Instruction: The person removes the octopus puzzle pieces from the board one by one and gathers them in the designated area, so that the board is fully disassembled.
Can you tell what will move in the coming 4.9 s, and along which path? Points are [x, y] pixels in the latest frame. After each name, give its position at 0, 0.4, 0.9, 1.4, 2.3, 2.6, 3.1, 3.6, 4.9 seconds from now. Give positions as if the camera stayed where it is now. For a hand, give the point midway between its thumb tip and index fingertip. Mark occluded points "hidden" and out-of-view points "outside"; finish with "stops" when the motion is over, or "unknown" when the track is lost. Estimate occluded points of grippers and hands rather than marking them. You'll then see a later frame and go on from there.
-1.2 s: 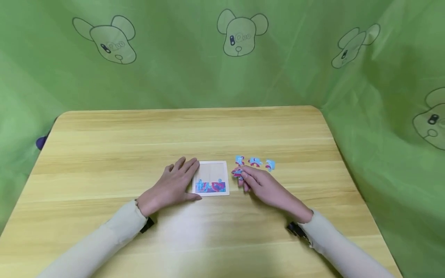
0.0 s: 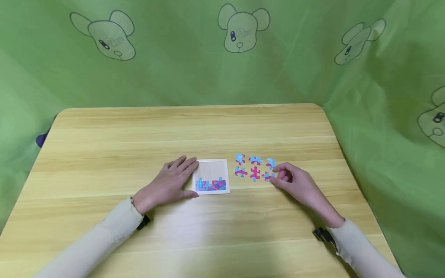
blue puzzle corner piece: [201, 185] [201, 185] [201, 185] [201, 185] [201, 185] [200, 185] [201, 186] [212, 184] [238, 185]
right hand: [282, 175] [282, 177] [279, 176] [251, 178] [214, 182] [215, 183] [213, 180] [228, 180] [252, 187]

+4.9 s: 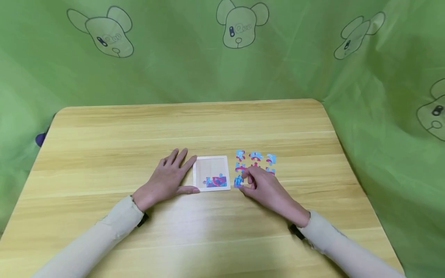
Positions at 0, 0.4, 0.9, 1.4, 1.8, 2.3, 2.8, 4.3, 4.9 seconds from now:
purple and blue puzzle edge piece: [211, 182] [211, 182] [211, 182] [211, 182] [206, 185] [207, 185] [211, 182] [253, 184] [253, 184]
right hand: [253, 183] [251, 182] [243, 179] [222, 183] [221, 183] [221, 183] [227, 182] [269, 180] [266, 184]

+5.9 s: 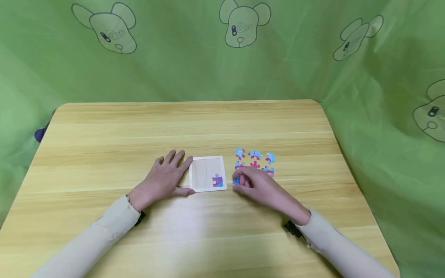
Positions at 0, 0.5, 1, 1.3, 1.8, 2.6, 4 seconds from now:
purple puzzle corner piece: [218, 181] [218, 181] [218, 181] [218, 183] [234, 183] [267, 185] [268, 184]
right hand: [245, 182] [229, 178] [228, 179] [229, 177] [246, 179] [279, 181] [281, 184]

